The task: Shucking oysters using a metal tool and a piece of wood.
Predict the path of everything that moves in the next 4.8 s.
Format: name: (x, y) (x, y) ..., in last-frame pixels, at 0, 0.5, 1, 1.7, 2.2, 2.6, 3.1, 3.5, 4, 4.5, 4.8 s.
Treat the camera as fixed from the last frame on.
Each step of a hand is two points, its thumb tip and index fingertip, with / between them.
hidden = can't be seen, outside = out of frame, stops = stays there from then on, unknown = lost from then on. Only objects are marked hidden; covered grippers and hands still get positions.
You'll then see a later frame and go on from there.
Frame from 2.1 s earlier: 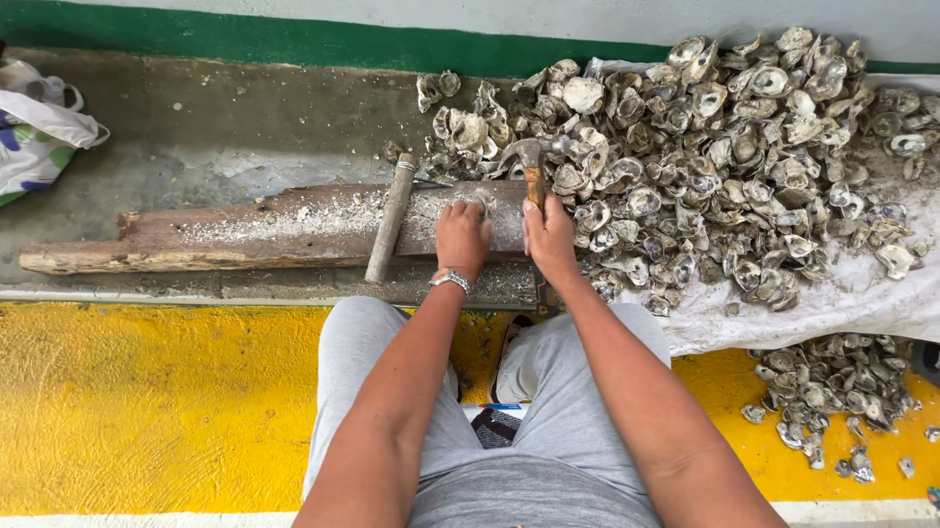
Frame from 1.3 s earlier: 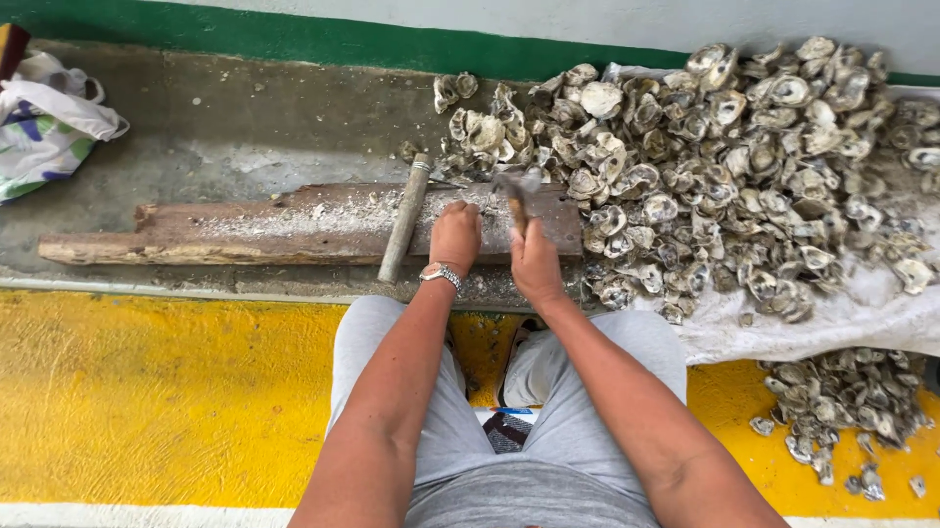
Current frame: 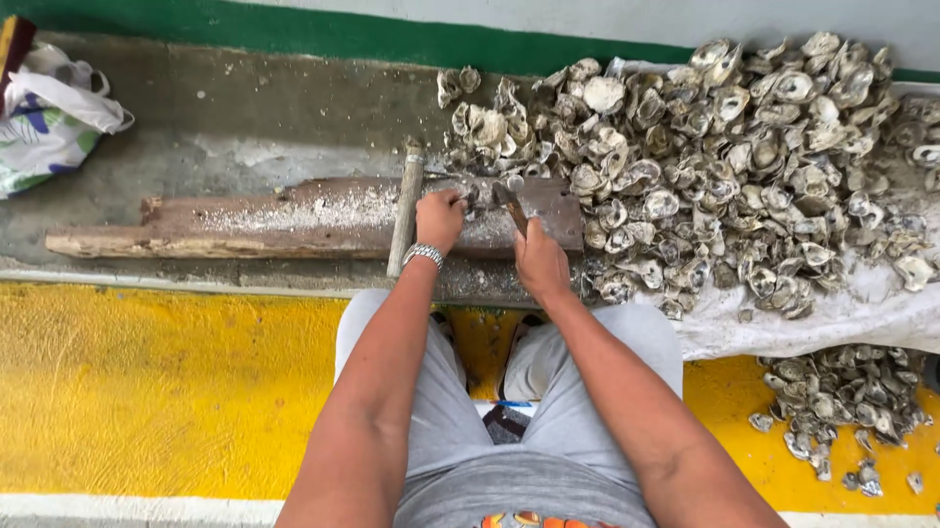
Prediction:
claw hammer with orange and black handle: (523, 227) (564, 215) (561, 238) (560, 269) (551, 270) (546, 259) (539, 249) (546, 241) (565, 245) (559, 235) (559, 235)
wooden stick with a wired-on nail: (405, 214) (405, 214) (398, 208) (439, 243) (446, 251) (450, 251) (450, 249) (446, 246) (458, 262) (422, 242) (448, 250)
grey oyster shell: (468, 201) (475, 220) (483, 244) (483, 244) (483, 244) (483, 244) (483, 244) (483, 244) (483, 244) (508, 238) (513, 239)
left hand: (463, 202)/(458, 200) (456, 193)/(460, 189) (419, 243)/(387, 210) (412, 285)/(414, 247) (422, 286)/(425, 242) (422, 288)/(429, 244) (417, 285)/(430, 241) (421, 279)/(430, 237) (423, 306)/(424, 260) (406, 290)/(389, 245) (417, 297)/(416, 253)
right hand: (515, 230)/(527, 228) (558, 208)/(563, 209) (546, 231)/(558, 210) (552, 268)/(565, 234) (539, 271)/(541, 265) (529, 271)/(533, 254) (522, 261)/(533, 245) (528, 247)/(534, 244) (549, 214)/(561, 213) (517, 229)/(520, 219) (523, 232)/(523, 227)

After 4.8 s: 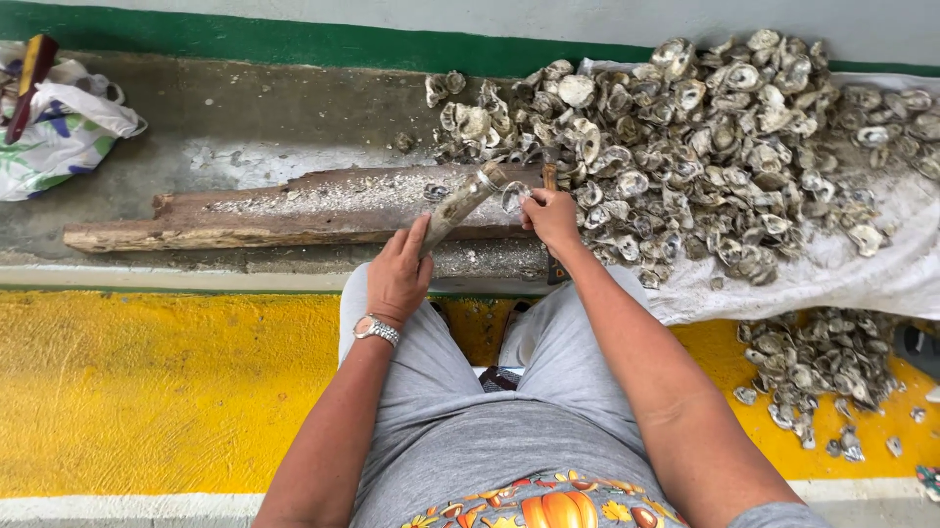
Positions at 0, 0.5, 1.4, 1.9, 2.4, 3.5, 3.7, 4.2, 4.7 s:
wooden stick with a wired-on nail: (455, 208) (353, 183) (358, 182) (360, 180) (363, 182) (371, 183) (371, 186) (435, 191) (436, 197)
grey oyster shell: (514, 197) (795, 275) hidden hidden hidden hidden hidden hidden hidden
small dark oyster shell fragment: (435, 192) (435, 192) (435, 192) (427, 189) (480, 116) hidden hidden hidden hidden
white oyster shell: hidden hidden hidden hidden hidden (686, 157) (672, 163) (479, 184) (489, 187)
left hand: (427, 257)/(426, 214) (384, 224)/(345, 203) (386, 223)/(355, 201) (387, 224)/(360, 200) (390, 228)/(363, 203) (396, 226)/(372, 201) (394, 229)/(367, 204) (427, 235)/(408, 197) (425, 241)/(415, 202)
right hand: (522, 201)/(521, 198) (783, 281)/(771, 287) (498, 184)/(492, 174) (421, 211)/(427, 181) (472, 124)/(487, 108) (693, 172)/(692, 161) (687, 173)/(687, 157) (494, 189)/(495, 172) (554, 216)/(571, 208)

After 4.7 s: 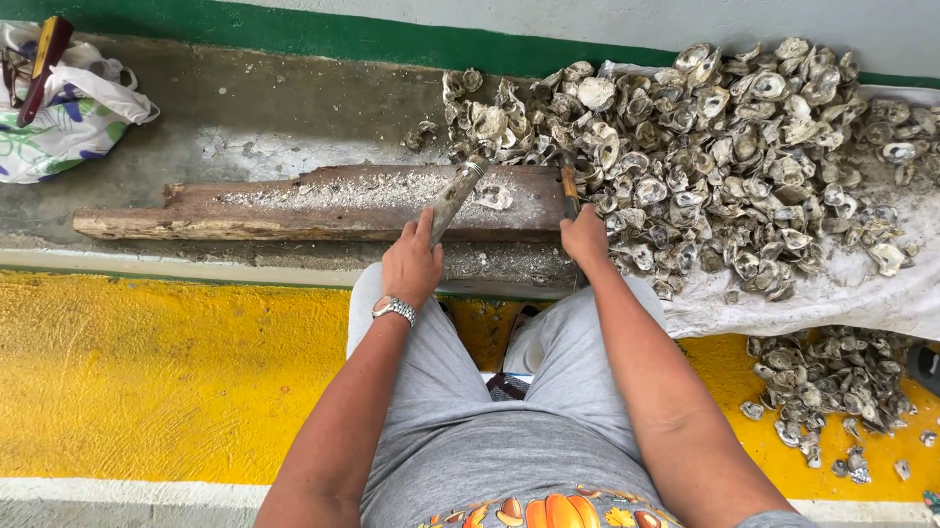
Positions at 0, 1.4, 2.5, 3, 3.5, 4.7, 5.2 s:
wooden stick with a wired-on nail: (448, 204) (461, 207) (447, 199) (435, 189) (435, 191) (438, 187) (443, 185)
white oyster shell: (493, 197) (493, 197) (866, 323) hidden hidden hidden hidden
right hand: (564, 226)/(582, 219) (541, 205)/(550, 187) (856, 331)/(849, 326) (702, 277)/(698, 272) (669, 261)/(692, 247) (678, 185)/(674, 183) (671, 180)/(671, 169)

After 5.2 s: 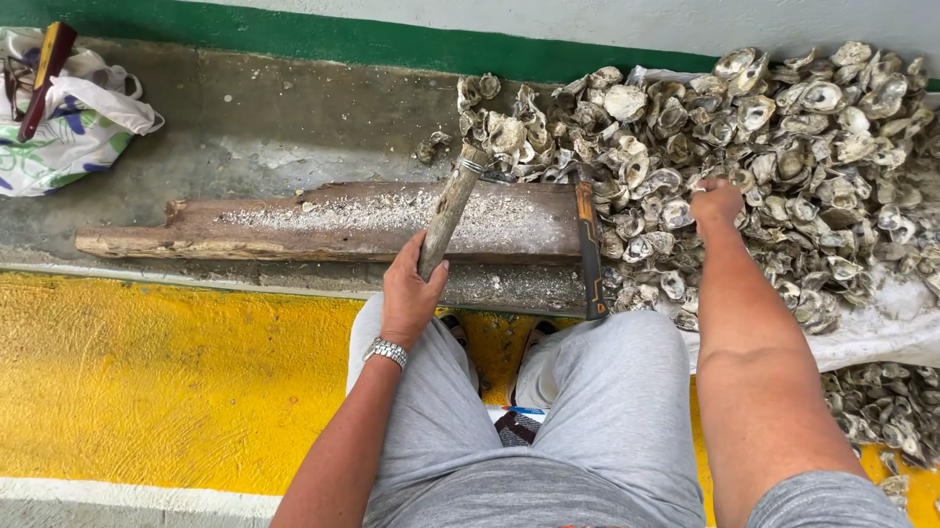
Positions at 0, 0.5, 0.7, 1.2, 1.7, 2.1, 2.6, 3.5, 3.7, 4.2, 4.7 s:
claw hammer with orange and black handle: (587, 235) (587, 235) (587, 235) (579, 231) (579, 246) (582, 252) (577, 217) (572, 223) stops
wooden stick with a wired-on nail: (448, 213) (451, 219) (452, 218) (460, 230) (468, 239) (469, 239) (473, 233) (490, 248) (476, 231) (433, 207) (420, 212)
small white oyster shell: (702, 185) (572, 213) (500, 226) (505, 246) (505, 246) (505, 246) (505, 246) (544, 255) (544, 265) (809, 349) hidden
left hand: (443, 263)/(422, 229) (444, 267)/(424, 235) (442, 269)/(424, 234) (444, 274)/(436, 239) (444, 281)/(442, 247) (444, 279)/(442, 244) (448, 276)/(444, 237) (458, 288)/(467, 247) (450, 279)/(449, 238) (425, 266)/(402, 227) (417, 263)/(398, 228)
right hand: (694, 198)/(695, 186) (580, 208)/(578, 194) (521, 216)/(514, 212) (569, 264)/(604, 238) (573, 270)/(572, 263) (565, 311)/(572, 274) (578, 246)/(594, 229) (551, 234)/(555, 231) (558, 237)/(560, 234) (816, 335)/(818, 330) (735, 263)/(733, 257)

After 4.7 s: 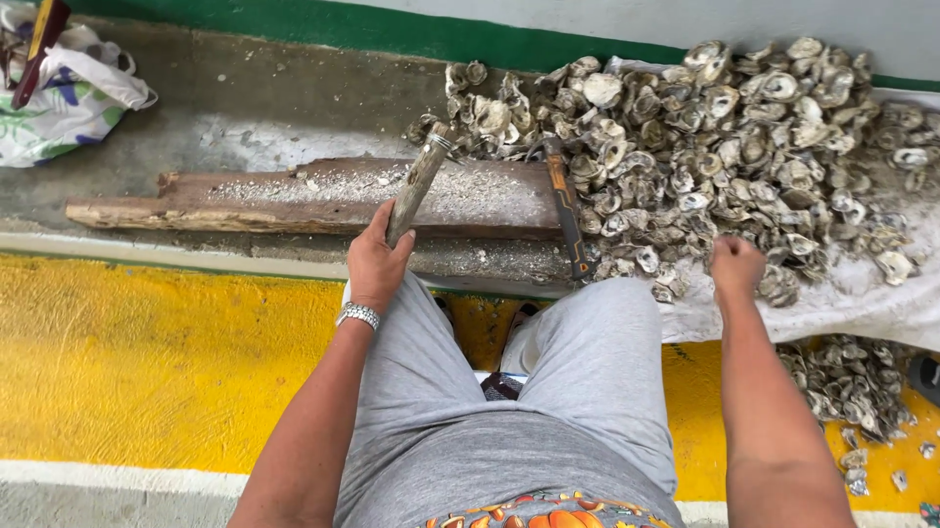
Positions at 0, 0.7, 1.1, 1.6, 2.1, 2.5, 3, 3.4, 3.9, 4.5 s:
claw hammer with orange and black handle: (564, 202) (564, 202) (564, 202) (564, 202) (564, 202) (560, 197) (578, 172) (570, 188) (500, 216) (503, 211)
wooden stick with a wired-on nail: (414, 185) (418, 180) (422, 183) (438, 194) (402, 181) stops
rough white and grey oyster shell: hidden (692, 177) (638, 166) (503, 195) (501, 201) (503, 203) (516, 194) (481, 194) (461, 207) (469, 207)
left hand: (411, 233)/(393, 198) (416, 226)/(398, 191) (414, 230)/(397, 195) (422, 238)/(409, 201) (408, 223)/(385, 198) (399, 207)/(376, 196) (517, 212)/(534, 190) (490, 195)/(472, 188) (453, 193)/(458, 194) (459, 201)/(461, 201)
right hand: (715, 244)/(713, 238) (691, 189)/(692, 191) (650, 173)/(649, 170) (517, 208)/(514, 200) (517, 205)/(515, 202) (549, 213)/(572, 199) (560, 184)/(569, 178) (558, 187)/(556, 189) (488, 223)/(498, 227) (495, 214)/(503, 217)

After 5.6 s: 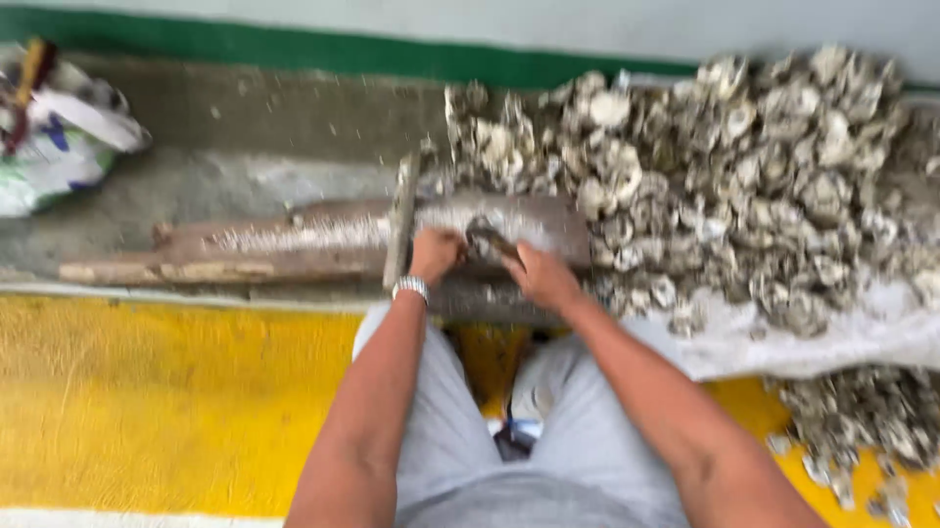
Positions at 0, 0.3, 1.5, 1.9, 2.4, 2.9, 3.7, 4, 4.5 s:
claw hammer with orange and black handle: (511, 254) (523, 249) (558, 279) (562, 284) (558, 267) (521, 255) (551, 273) stops
wooden stick with a wired-on nail: (399, 221) (399, 221) (410, 206) (447, 236) (451, 240) (453, 241) (478, 276) (488, 288) (494, 285)
rough white and grey oyster shell: (470, 246) (471, 240) (468, 228) (468, 228) hidden hidden (546, 237) (542, 249) (544, 238)
left hand: (461, 236)/(466, 243) (465, 235)/(465, 236) (409, 249)/(390, 220) (431, 283)/(420, 244) (431, 289)/(424, 249) (434, 290)/(429, 252) (440, 313)/(449, 276) (444, 322)/(456, 287) (447, 321)/(459, 283)
right hand: (506, 259)/(517, 248) (514, 250)/(527, 248) (546, 275)/(557, 256) (546, 279)/(549, 268) (544, 272)/(565, 231) (524, 269)/(527, 219) (564, 235)/(561, 232) (537, 260)/(537, 240) (546, 256)/(548, 233)

